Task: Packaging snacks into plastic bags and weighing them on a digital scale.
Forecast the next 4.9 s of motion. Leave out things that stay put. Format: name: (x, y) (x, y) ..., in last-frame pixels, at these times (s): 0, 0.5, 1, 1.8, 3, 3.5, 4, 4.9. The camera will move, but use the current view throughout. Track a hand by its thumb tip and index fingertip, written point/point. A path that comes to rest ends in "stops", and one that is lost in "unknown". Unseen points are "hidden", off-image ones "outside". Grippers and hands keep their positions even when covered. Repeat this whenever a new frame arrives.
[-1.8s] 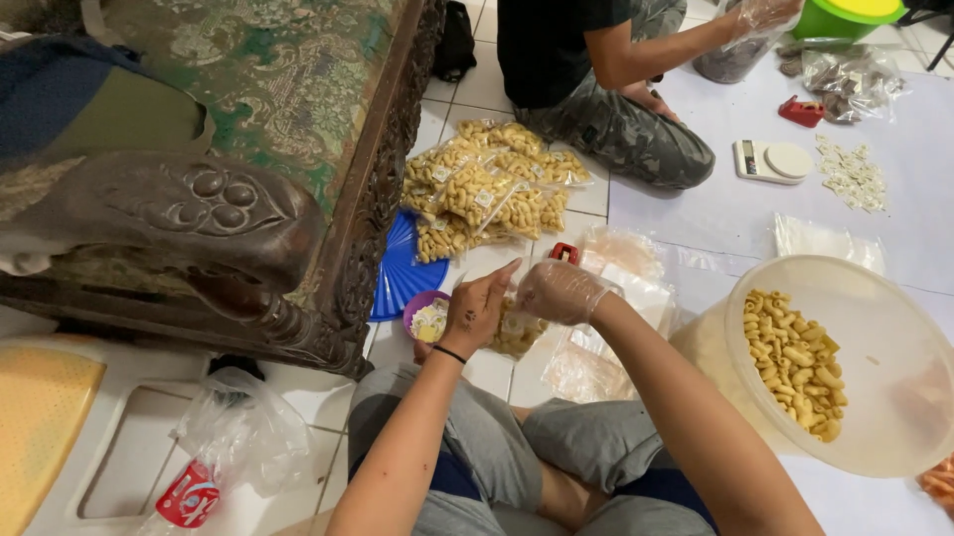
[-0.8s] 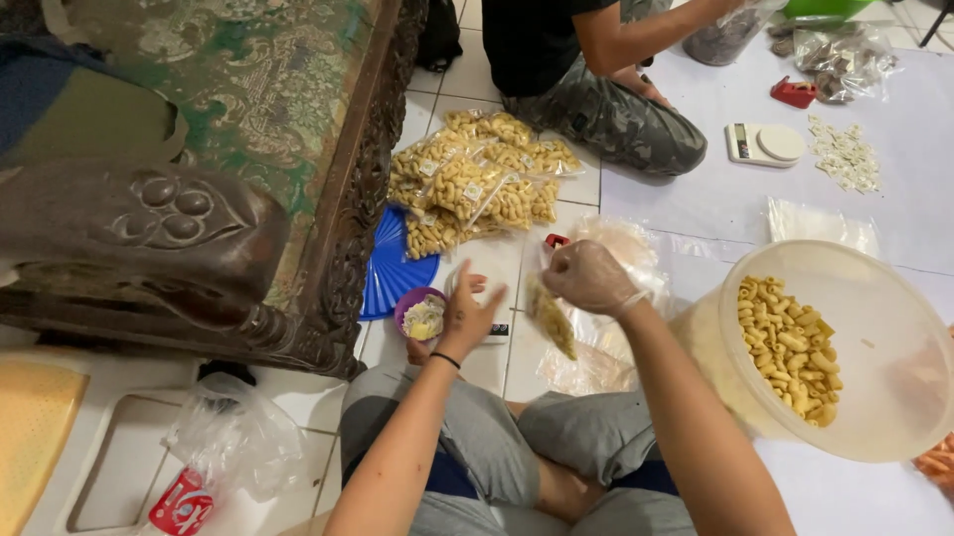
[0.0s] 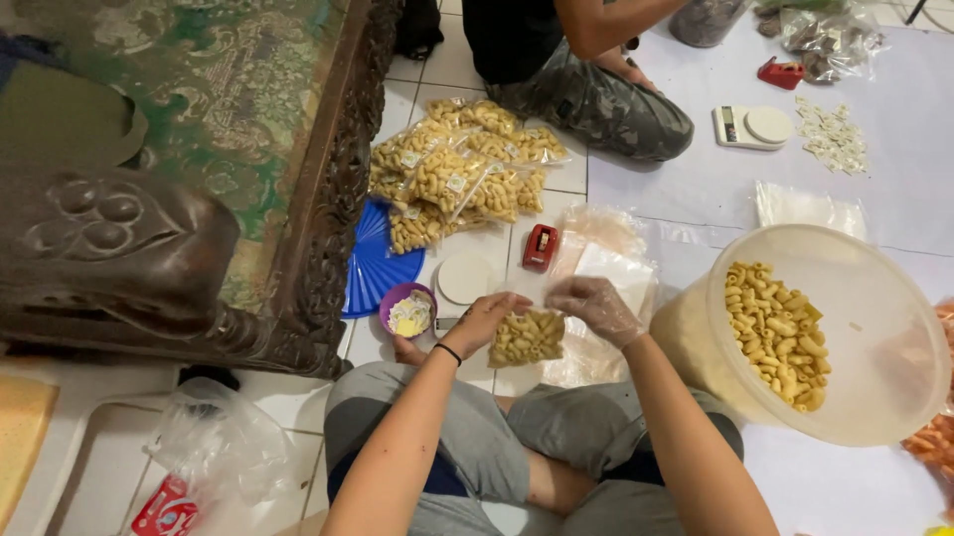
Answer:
left hand: (515, 292)/(529, 300) (521, 308)/(525, 309) (513, 299)/(523, 302) (505, 295)/(523, 298) (512, 301)/(515, 299) (513, 307)/(516, 297) stops
right hand: (546, 303)/(549, 285) (562, 317)/(569, 316) (568, 307)/(567, 310) (576, 304)/(575, 303) (575, 306)/(576, 300) (575, 307)/(576, 302) (567, 315)/(570, 300) (571, 317)/(568, 307)

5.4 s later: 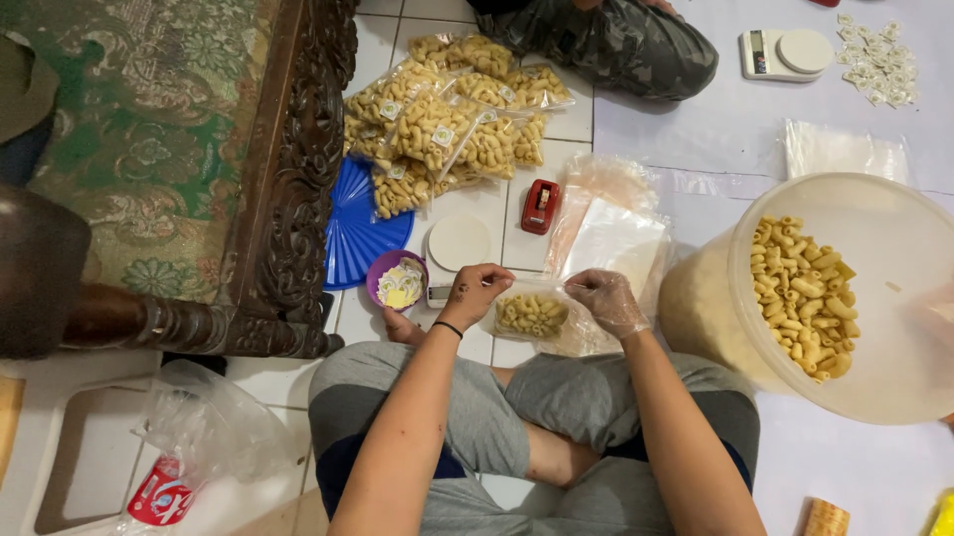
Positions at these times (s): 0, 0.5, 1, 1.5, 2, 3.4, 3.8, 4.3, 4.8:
clear bag of yellow snacks: (531, 311) (529, 307) (529, 311) (527, 305) (528, 307) (535, 313) (572, 284) (577, 299) (570, 301)
left hand: (509, 284)/(512, 279) (505, 286)/(516, 278) (509, 286)/(513, 282) (501, 285)/(515, 276) (513, 293)/(517, 277) (514, 273)/(515, 277) (510, 264)/(512, 257) (540, 221)/(531, 225) (537, 217)/(534, 221)
right hand: (566, 293)/(567, 284) (573, 291)/(562, 280) (563, 296)/(563, 284) (567, 293)/(560, 282) (560, 295)/(557, 283) (562, 290)/(563, 287) (599, 264)/(603, 266) (596, 273)/(595, 275) (588, 278)/(585, 279)

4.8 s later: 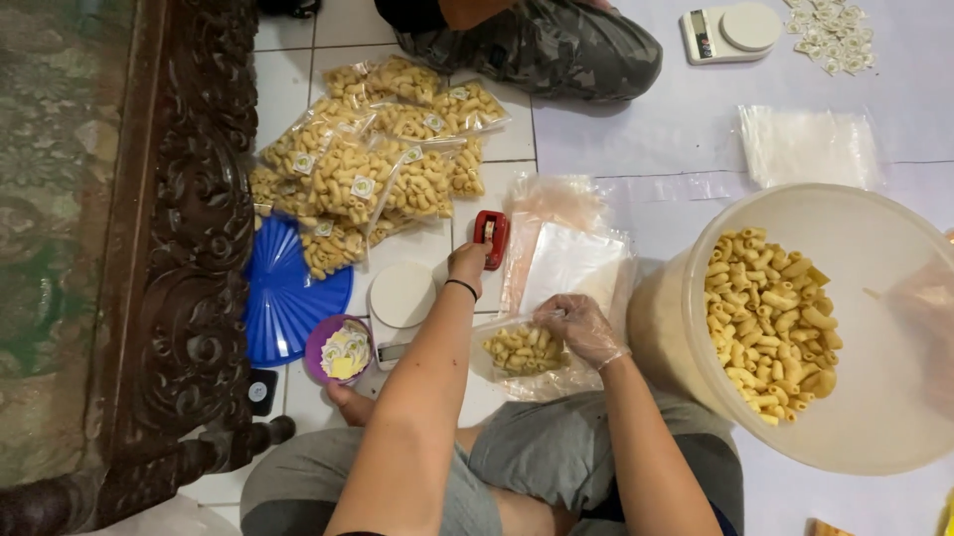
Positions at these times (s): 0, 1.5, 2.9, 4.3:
clear bag of yellow snacks: (523, 348) (518, 347) (516, 366) (508, 409)
left hand: (489, 243)/(487, 245) (463, 291)/(465, 287) (509, 330)/(496, 335) (494, 368)/(500, 372)
right hand: (539, 321)/(538, 320) (535, 315)/(537, 313) (527, 328)/(532, 326) (521, 352)/(525, 349)

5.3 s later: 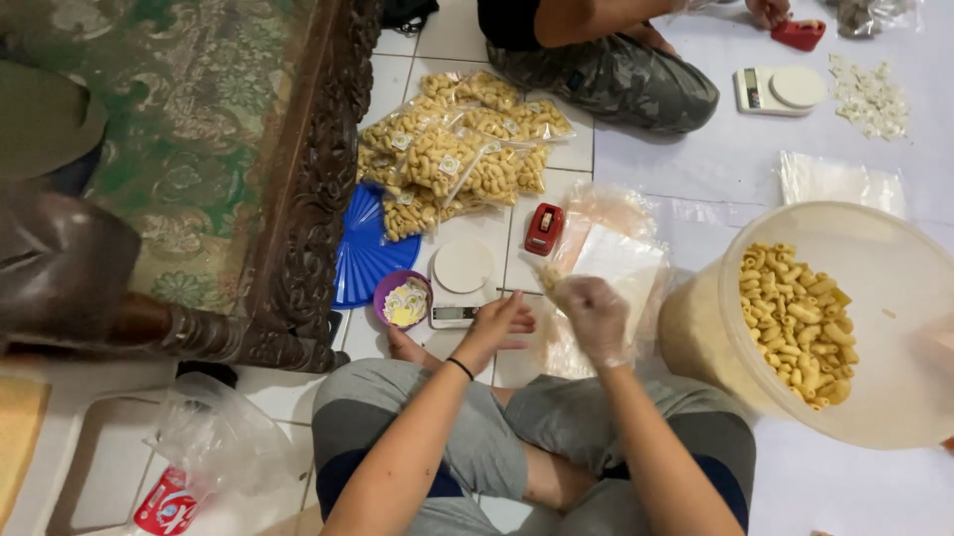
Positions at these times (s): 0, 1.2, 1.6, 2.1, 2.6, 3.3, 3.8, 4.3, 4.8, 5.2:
clear bag of yellow snacks: (553, 283) (457, 278) (407, 234) (393, 246) stops
left hand: (516, 290)/(523, 307) (395, 237)/(401, 237) (397, 250)/(391, 242) (469, 291)/(464, 295) (552, 304)/(545, 295) (591, 303)/(585, 309) (606, 281)/(604, 285) (581, 311)/(577, 306) (564, 307)/(559, 321) (563, 288)/(557, 290)
right hand: (561, 292)/(568, 288) (484, 277)/(481, 265) (429, 253)/(444, 260) (527, 296)/(535, 281) (757, 305)/(758, 295) (620, 341)/(623, 337) (600, 300)/(597, 303) (586, 332)/(587, 332) (583, 332)/(595, 330) (595, 320)/(602, 324)

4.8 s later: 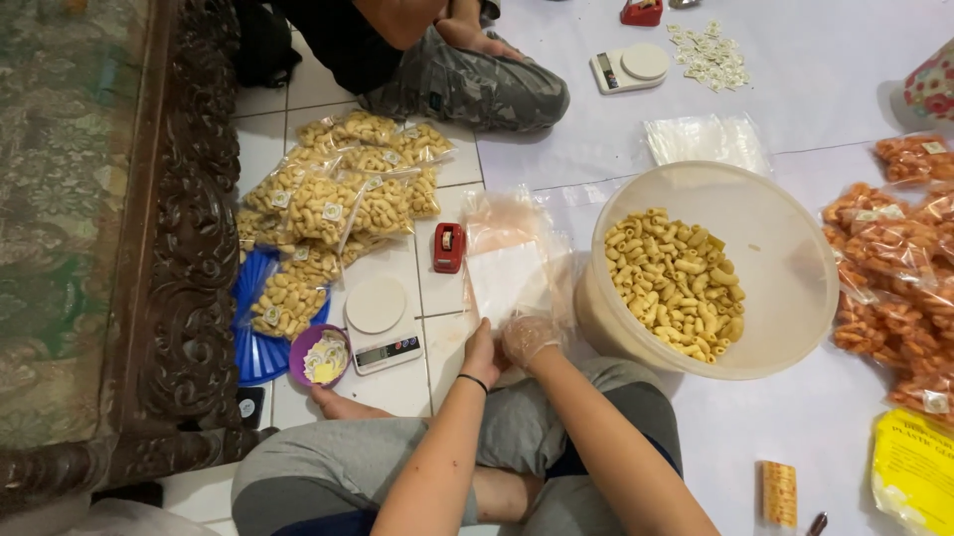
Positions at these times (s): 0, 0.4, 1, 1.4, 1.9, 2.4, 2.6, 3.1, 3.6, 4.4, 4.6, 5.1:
single clear plastic bag: hidden hidden hidden (517, 291) (528, 312) (625, 287) (618, 276) (646, 277) (671, 279) (666, 286) (672, 279) (679, 276)
left hand: (482, 315)/(486, 327) (478, 295)/(477, 297) (491, 288)/(494, 297) (491, 299)/(488, 306) (480, 300)/(479, 308) (497, 283)/(542, 287) (521, 272)/(559, 285) (604, 255)/(600, 262) (658, 247)/(635, 260) (662, 263)/(662, 241) (653, 270)/(657, 242) (659, 256)/(650, 260)
right hand: (509, 334)/(522, 328) (510, 322)/(519, 323) (519, 324)/(525, 322) (514, 324)/(520, 327) (530, 314)/(536, 317) (655, 240)/(650, 262) (680, 234)/(673, 256) (707, 220)/(730, 220) (668, 257)/(673, 270) (666, 287)/(662, 277) (692, 270)/(691, 271) (701, 281)/(697, 268)

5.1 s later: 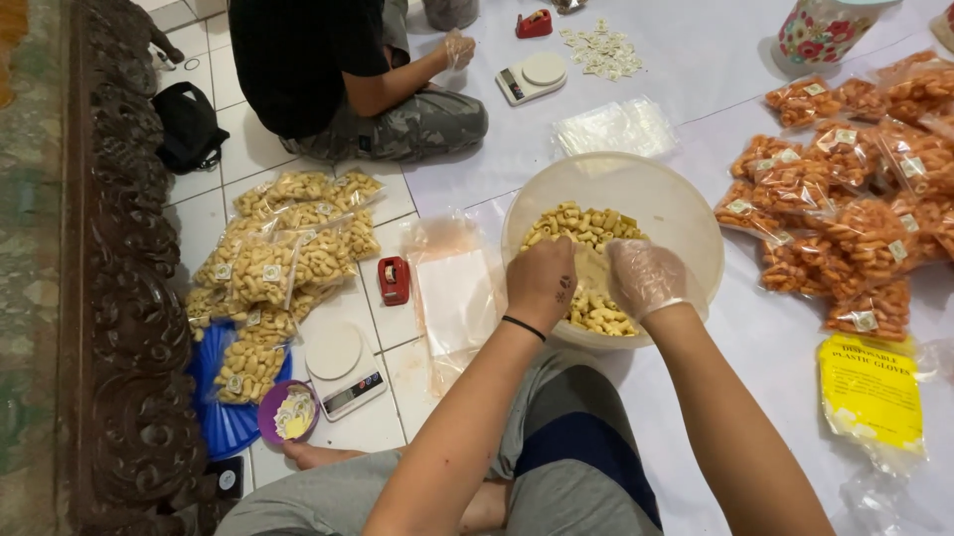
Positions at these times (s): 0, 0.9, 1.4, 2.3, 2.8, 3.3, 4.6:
single clear plastic bag: (592, 271) (550, 234) (546, 242) (590, 238) (593, 236) (590, 233) (609, 241)
handful of yellow snacks: hidden hidden hidden (640, 268) (632, 272) (650, 266) (612, 248)
left hand: (566, 257)/(559, 263) (528, 237)/(525, 232) (530, 236)/(530, 233) (580, 257)/(593, 246) (580, 259)/(586, 245) (580, 259)/(586, 243) (572, 234)/(586, 217)
right hand: (613, 271)/(611, 258) (558, 312)/(572, 264) (572, 349)/(579, 323) (626, 286)/(618, 268) (622, 288)/(610, 258) (629, 262)/(624, 239) (661, 220)/(667, 218)

